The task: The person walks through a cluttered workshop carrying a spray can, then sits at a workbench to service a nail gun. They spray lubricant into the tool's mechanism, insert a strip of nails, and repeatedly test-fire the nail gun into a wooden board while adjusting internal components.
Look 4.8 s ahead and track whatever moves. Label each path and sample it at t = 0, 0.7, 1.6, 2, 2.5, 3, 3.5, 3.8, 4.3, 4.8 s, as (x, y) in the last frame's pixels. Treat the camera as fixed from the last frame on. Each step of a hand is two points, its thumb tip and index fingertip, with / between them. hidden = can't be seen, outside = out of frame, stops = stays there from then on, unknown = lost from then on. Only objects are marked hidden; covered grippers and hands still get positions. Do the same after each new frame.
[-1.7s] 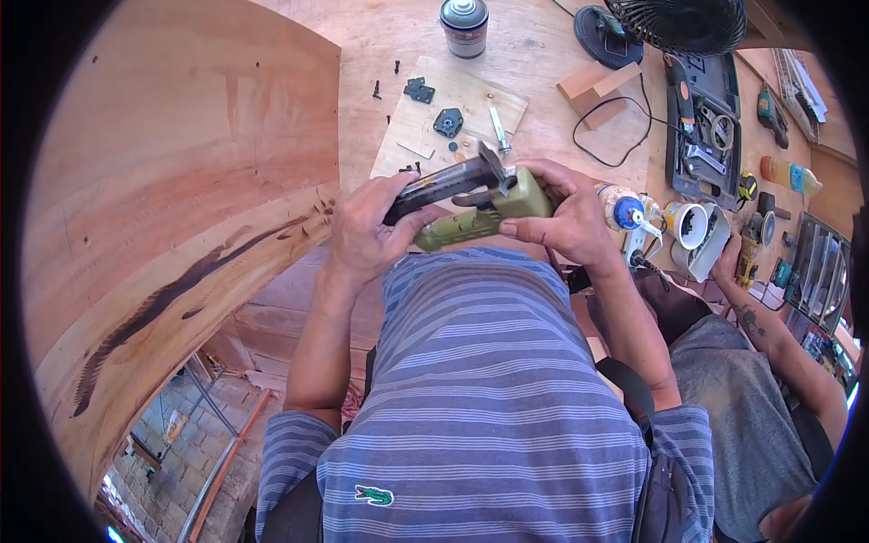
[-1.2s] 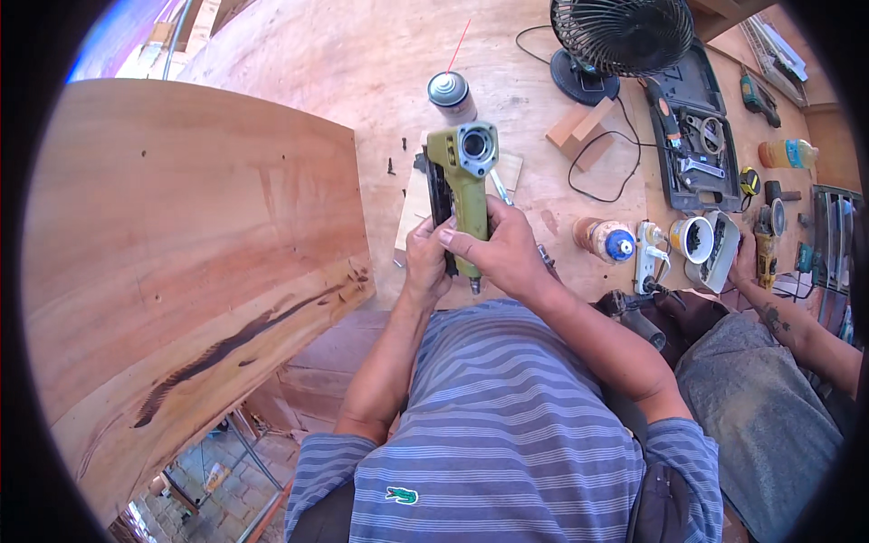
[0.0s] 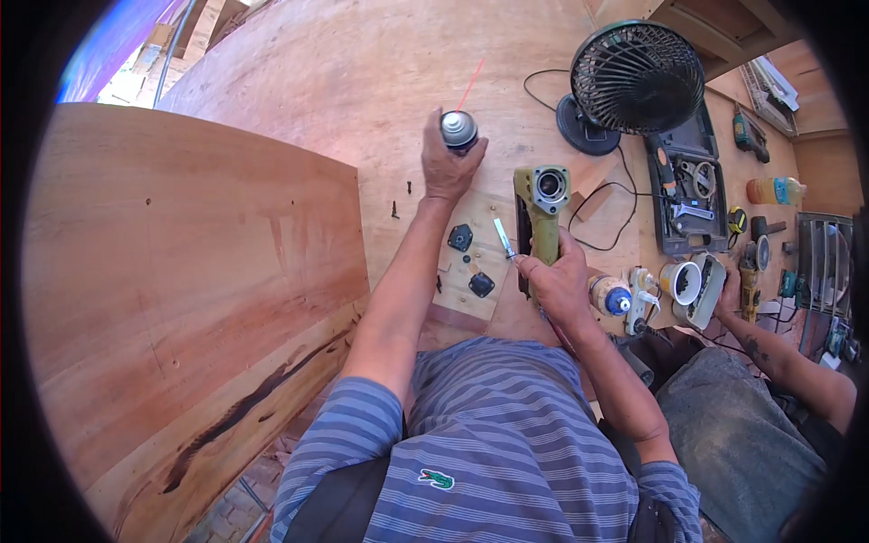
green nail gun: (542, 210) (486, 152) (487, 162) (489, 162) (478, 157) (478, 139) (467, 141) (466, 143) (456, 153) (459, 154)
spray can with red straw: (459, 133) (393, 302) (422, 305) (430, 312) (434, 321) (405, 346) (388, 351) (385, 348) (384, 353) (389, 367)
left hand: (487, 144)/(435, 109) (441, 318)/(375, 269) (468, 303)/(418, 241) (475, 305)/(426, 248) (468, 313)/(418, 259) (450, 317)/(404, 270) (437, 320)/(385, 276) (435, 313)/(383, 277) (437, 317)/(380, 285) (442, 332)/(387, 293)
right hand: (522, 257)/(535, 246) (474, 194)/(490, 184) (470, 203)/(481, 191) (470, 205)/(483, 195) (477, 193)/(489, 182) (501, 180)/(504, 171) (500, 181)/(500, 169) (495, 187)/(499, 173) (479, 203)/(490, 189) (481, 198)/(491, 185)

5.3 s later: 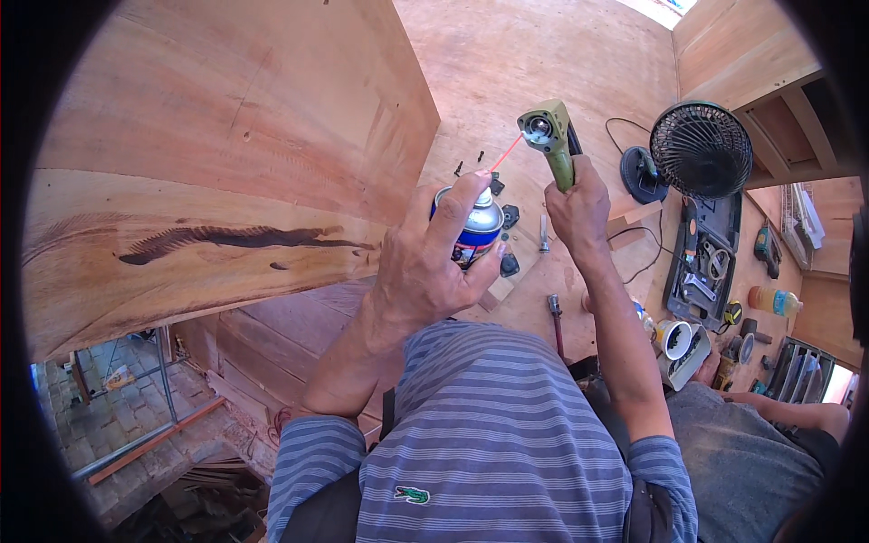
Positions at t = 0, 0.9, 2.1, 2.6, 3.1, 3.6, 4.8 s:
green nail gun: (553, 140) (544, 145) (548, 145) (539, 144) (531, 150) (536, 151) (571, 144)
spray can with red straw: (470, 228) (492, 222) (479, 215) (477, 210) (471, 225) (479, 229) (458, 242)
left hand: (492, 245)/(480, 172) (513, 241)/(508, 165) (497, 234)/(494, 162) (487, 234)/(490, 169) (496, 243)/(477, 173) (502, 246)/(486, 174) (483, 262)/(447, 189)
right hand: (559, 185)/(568, 175) (548, 190)/(557, 180) (556, 189)/(563, 180) (557, 189)/(565, 174) (529, 199)/(542, 194) (528, 194)/(541, 185) (554, 180)/(567, 169)

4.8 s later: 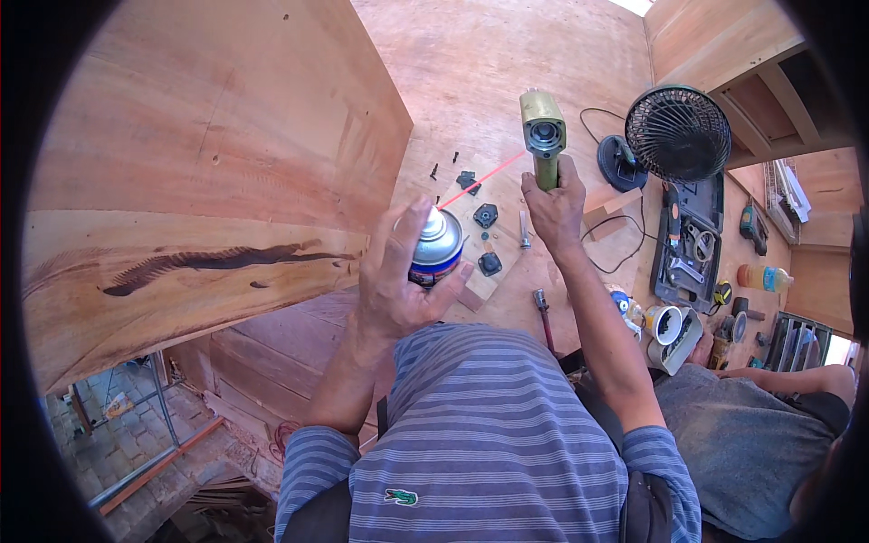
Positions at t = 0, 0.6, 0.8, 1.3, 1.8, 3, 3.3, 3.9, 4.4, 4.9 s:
green nail gun: (545, 138) (542, 144) (543, 143) (551, 145) (586, 167) (606, 173) (607, 181) (601, 186) (607, 192) (610, 190)
spray can with red straw: (433, 247) (462, 262) (467, 254) (454, 252) (417, 180) (437, 98) stops
small black rubber washer: (485, 235) (485, 235) (485, 235) (485, 235) (485, 235) (485, 235) (485, 235) (484, 237) (477, 228) (472, 218)
left hand: (460, 265)/(418, 196) (488, 285)/(476, 212) (489, 275)/(479, 200) (482, 277)/(453, 195) (449, 189)/(405, 155) (452, 109)/(417, 83) (468, 213)/(467, 210) (488, 244)/(481, 238) (478, 236)/(469, 219) (473, 228)/(462, 209)
right hand: (529, 176)/(542, 163) (531, 178)/(542, 168) (530, 178)/(544, 174) (527, 176)/(541, 166) (568, 196)/(577, 177) (579, 201)/(589, 185) (582, 206)/(589, 188) (574, 213)/(579, 196) (579, 219)/(585, 194) (583, 222)/(582, 201)

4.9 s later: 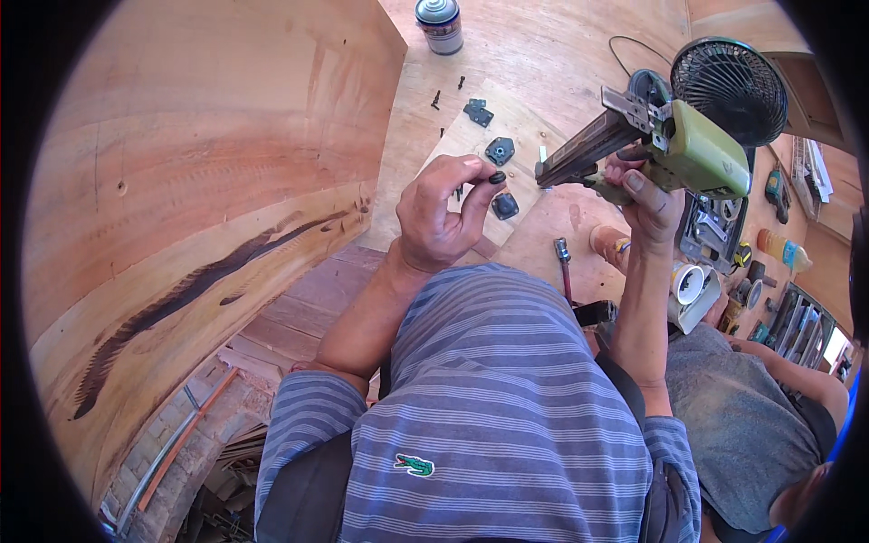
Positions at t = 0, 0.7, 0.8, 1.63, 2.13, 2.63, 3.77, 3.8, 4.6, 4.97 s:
green nail gun: (661, 147) (669, 179) (658, 176) (599, 143) (605, 140) (607, 142) (593, 139) (594, 139) (594, 137) (605, 136)
small black rubber washer: (497, 178) hidden hidden (659, 147) (670, 155) (598, 138) (636, 130) (633, 129) hidden hidden
left hand: (494, 181)/(482, 163) (463, 154)/(467, 140) (472, 147)/(474, 130) (598, 125)/(622, 125) (616, 137)/(623, 127) (598, 100)/(599, 95) (596, 107)/(587, 99) (591, 113)/(582, 99) (582, 117)/(585, 101) (598, 107)/(608, 100)
right hand: (626, 181)/(625, 153) (633, 211)/(629, 144) (620, 209)/(625, 143) (589, 188)/(577, 137) (594, 188)/(577, 134) (595, 189)/(577, 132) (587, 178)/(584, 120) (587, 178)/(584, 121) (584, 175)/(582, 131) (587, 168)/(586, 129)

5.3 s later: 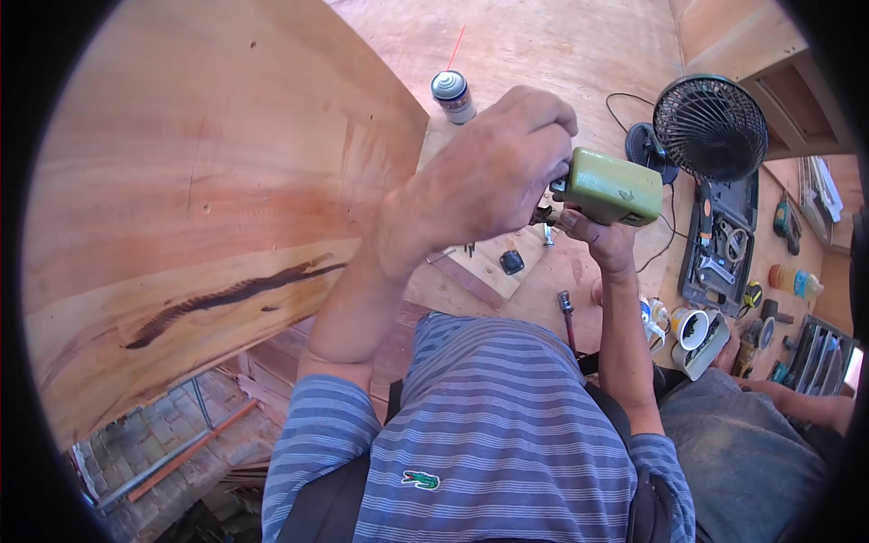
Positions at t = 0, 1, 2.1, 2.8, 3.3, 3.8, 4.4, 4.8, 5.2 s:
green nail gun: (595, 191) (614, 204) (609, 249) (609, 257) (608, 258) (625, 242) (596, 217) (582, 213) (579, 218)
small black rubber washer: hidden hidden (588, 212) hidden hidden (607, 238) (594, 193) (582, 190) (579, 191)
left hand: (559, 162)/(555, 157) (558, 168)/(551, 162) (565, 230)/(577, 211) (561, 226)/(576, 209) (556, 233)/(572, 214) (549, 190)/(560, 169) (582, 177)/(588, 164) (572, 175)/(572, 162) (567, 177)/(573, 162)
right hand: (564, 217)/(571, 190) (566, 220)/(576, 197) (565, 232)/(594, 213) (570, 232)/(595, 215) (562, 240)/(585, 220) (571, 270)/(581, 224) (585, 257)/(560, 210) (579, 251)/(551, 220) (574, 252)/(548, 222)

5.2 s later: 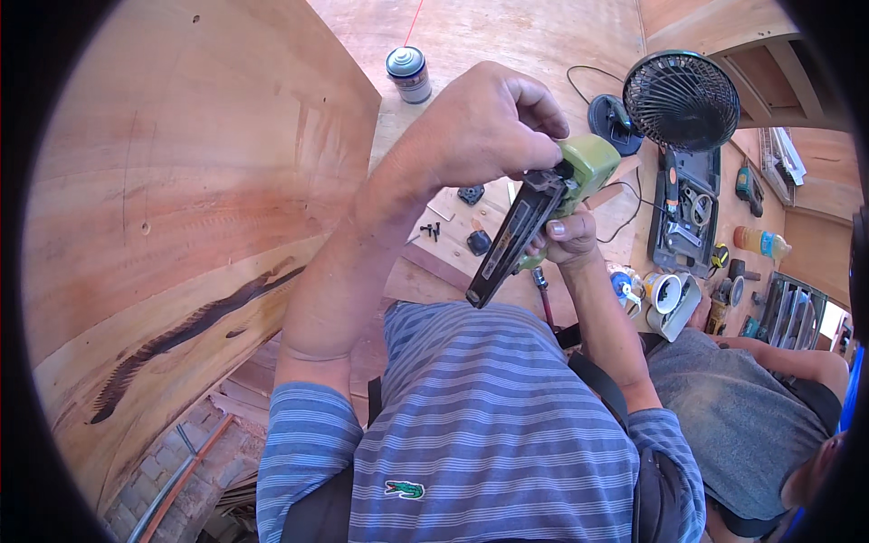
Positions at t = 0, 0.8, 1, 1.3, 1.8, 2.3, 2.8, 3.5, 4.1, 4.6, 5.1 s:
green nail gun: (557, 194) (544, 199) (532, 201) (530, 197) (514, 190) (523, 170) (532, 167) (460, 142) (441, 136) (444, 127) (448, 135)
left hand: (552, 154)/(555, 137) (539, 152)/(536, 144) (528, 159)/(526, 146) (530, 150)/(528, 139) (516, 134)/(517, 135) (532, 215)/(507, 152) (552, 207)/(519, 146) (419, 96)/(444, 99) (410, 91)/(440, 97) (421, 86)/(442, 86) (414, 84)/(433, 93)
right hand: (555, 230)/(523, 200) (551, 229)/(523, 223) (543, 230)/(519, 222) (537, 224)/(518, 220) (511, 226)/(498, 217) (495, 198)/(493, 177) (492, 192)/(495, 170) (455, 170)/(471, 158) (438, 172)/(461, 164) (438, 166)/(464, 159) (447, 173)/(467, 158)

